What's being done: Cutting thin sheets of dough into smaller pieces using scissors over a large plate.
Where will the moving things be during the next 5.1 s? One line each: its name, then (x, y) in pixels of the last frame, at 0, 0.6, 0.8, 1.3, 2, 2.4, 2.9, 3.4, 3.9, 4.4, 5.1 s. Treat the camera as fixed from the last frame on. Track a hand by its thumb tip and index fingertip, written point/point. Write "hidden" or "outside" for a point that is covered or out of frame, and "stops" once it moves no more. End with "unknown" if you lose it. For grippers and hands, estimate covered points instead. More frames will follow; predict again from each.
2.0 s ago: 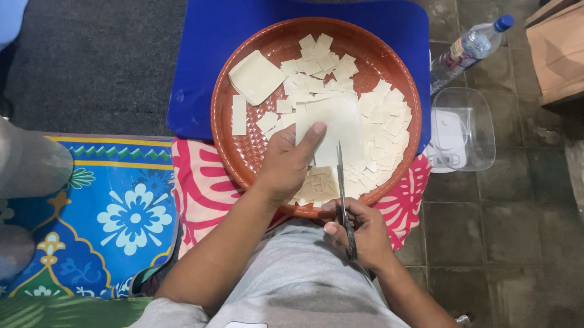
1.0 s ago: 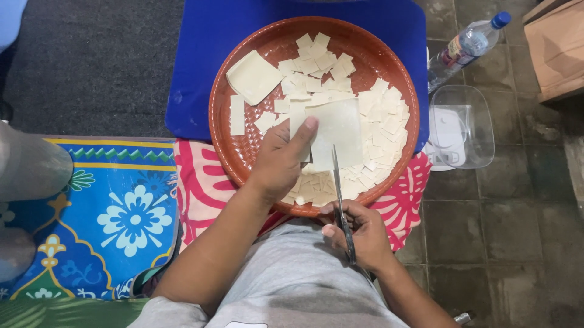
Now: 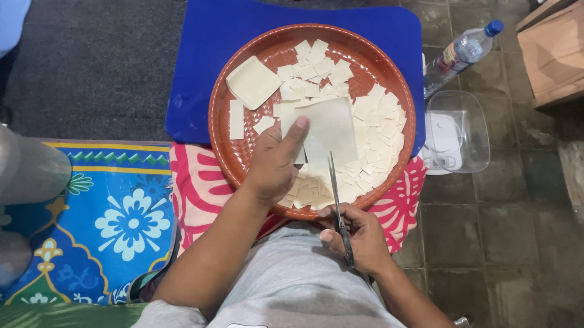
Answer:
black-handled scissors: (339, 213) (339, 213) (336, 213) (337, 210) (337, 210) (339, 200) (344, 180) (341, 169) (334, 162) (315, 167) (324, 172)
thin pale dough sheet: (325, 134) (321, 130) (313, 128) (319, 132) (324, 133) (321, 114) (327, 103) (331, 90) (318, 85) (302, 81) (290, 79)
left hand: (300, 123)/(317, 119) (300, 121)/(313, 123) (295, 119)/(303, 128) (302, 122)/(308, 133) (303, 123)/(314, 127) (297, 100)/(307, 100) (307, 92)/(317, 92) (308, 80)/(318, 85) (296, 75)/(307, 76) (279, 67)/(294, 75) (272, 70)/(280, 80)
right hand: (321, 236)/(321, 216) (323, 234)/(323, 215) (320, 236)/(320, 217) (319, 235)/(320, 216) (321, 234)/(320, 215) (325, 223)/(327, 201) (327, 207)/(326, 187) (326, 194)/(322, 179) (315, 187)/(315, 173) (295, 185)/(298, 176) (311, 194)/(307, 177)

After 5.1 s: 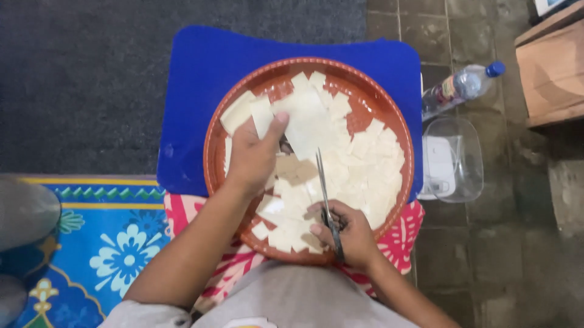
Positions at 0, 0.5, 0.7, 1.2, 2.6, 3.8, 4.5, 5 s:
black-handled scissors: (327, 208) (339, 222) (331, 228) (333, 229) (332, 226) (328, 222) (329, 218) (330, 217)
thin pale dough sheet: (299, 126) (299, 159) (301, 155) (315, 163) (323, 162) stops
left hand: (282, 118)/(289, 125) (282, 150)/(285, 148) (281, 148)/(291, 143) (296, 152)/(303, 151) (305, 152)/(312, 150) (305, 145)/(311, 144) (307, 148)/(313, 147) (312, 150)/(315, 155)
right hand: (314, 230)/(310, 211) (326, 248)/(326, 229) (316, 253)/(316, 232) (319, 256)/(315, 232) (315, 253)/(315, 228) (314, 246)/(312, 222) (314, 241)/(311, 221) (313, 241)/(313, 224)

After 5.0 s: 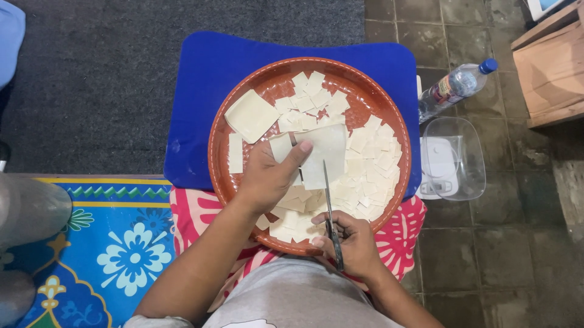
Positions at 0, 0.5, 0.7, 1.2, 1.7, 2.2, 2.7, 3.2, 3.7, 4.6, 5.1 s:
black-handled scissors: (330, 216) (335, 214) (336, 214) (341, 216) (345, 210) (338, 209) (355, 196) (357, 175) (367, 165) stops
thin pale dough sheet: (319, 157) (323, 159) (325, 160) (327, 168) (330, 172) (326, 176) (286, 174) (320, 170) (318, 158) (336, 189) (345, 199)
left hand: (306, 147)/(310, 153) (310, 151)/(312, 163) (313, 153)/(311, 167) (316, 159)/(318, 170) (319, 163)/(317, 178) (317, 167)/(318, 178) (286, 158)/(285, 147) (329, 181)/(318, 160) (318, 168)/(309, 151) (355, 189)/(350, 178) (359, 206)/(356, 193)
right hand: (314, 242)/(314, 225) (319, 240)/(318, 221) (319, 242)/(318, 224) (318, 244)/(319, 223) (320, 240)/(319, 220) (319, 236)/(319, 220) (349, 207)/(361, 189) (351, 173)/(352, 164) (331, 167)/(335, 149) (365, 188)/(356, 176) (376, 204)/(372, 186)

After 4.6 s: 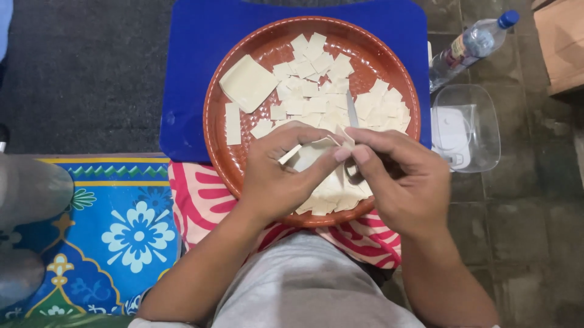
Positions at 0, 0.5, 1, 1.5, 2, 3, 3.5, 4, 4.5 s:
thin pale dough sheet: (327, 150) (335, 158) (341, 167) (343, 168) (351, 176) (352, 193) (356, 197) (341, 145) (332, 139)
left hand: (346, 149)/(341, 138) (349, 164)/(346, 152) (350, 176)/(343, 157) (359, 178)/(353, 157) (360, 178)/(356, 159) (359, 182)/(361, 168) (355, 182)/(363, 174) (320, 116)/(324, 116) (347, 149)/(332, 126)
right hand: (358, 148)/(348, 136) (368, 162)/(364, 145) (373, 176)/(372, 159) (375, 176)/(377, 159) (374, 179)/(376, 164) (367, 187)/(378, 170) (373, 192)/(383, 180) (363, 133)/(358, 122) (345, 138)/(349, 126)

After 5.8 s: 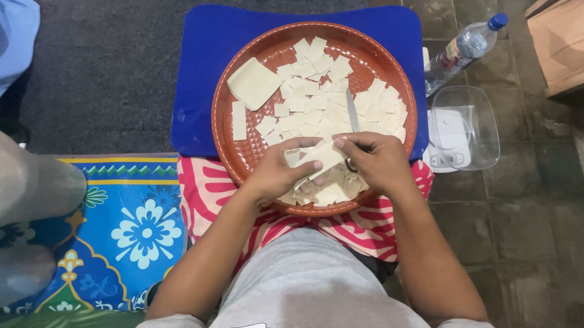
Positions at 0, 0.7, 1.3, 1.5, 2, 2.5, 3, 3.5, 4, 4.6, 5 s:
black-handled scissors: (354, 122) (354, 122) (354, 122) (354, 122) (353, 134) (351, 135) (337, 154) (341, 178) (334, 195) (340, 187) (340, 187)
thin pale dough sheet: (319, 159) (332, 142) (332, 153) (321, 148) (301, 137) (297, 126) (291, 111) (277, 113) (306, 133) (319, 139) (319, 137)
left hand: (316, 163)/(316, 141) (315, 155)/(309, 144) (326, 152)/(320, 156) (317, 141)/(314, 148) (300, 137)/(293, 141) (295, 128)/(289, 133) (293, 108)/(287, 112) (277, 119)/(271, 119) (307, 140)/(302, 131) (319, 147)/(314, 136) (317, 146)/(314, 134)
right hand: (339, 144)/(338, 141) (362, 137)/(357, 133) (353, 149)/(349, 140) (359, 144)/(356, 138) (350, 159)/(361, 151) (356, 163)/(366, 141) (358, 166)/(357, 151) (333, 211)/(335, 179) (326, 230)/(331, 188) (328, 223)/(336, 189) (327, 228)/(335, 190)

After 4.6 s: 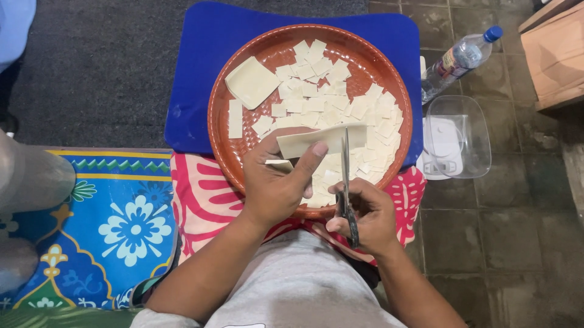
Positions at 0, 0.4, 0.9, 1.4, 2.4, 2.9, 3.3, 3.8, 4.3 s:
black-handled scissors: (346, 189) (346, 190) (350, 190) (350, 189) (339, 199) (345, 197) stops
thin pale dough sheet: (321, 140) (322, 138) (329, 142) (330, 143) (310, 125) (336, 145) stops
left hand: (321, 149)/(316, 137) (320, 147)/(317, 136) (329, 149)/(324, 135) (328, 153)/(324, 139) (294, 122)/(320, 135) (330, 140)/(353, 150) (332, 144)/(348, 131) (328, 136)/(352, 170) (310, 132)/(342, 124)
right hand: (326, 225)/(335, 192) (325, 231)/(334, 193) (327, 232)/(335, 193) (325, 230)/(336, 196) (319, 237)/(327, 203) stops

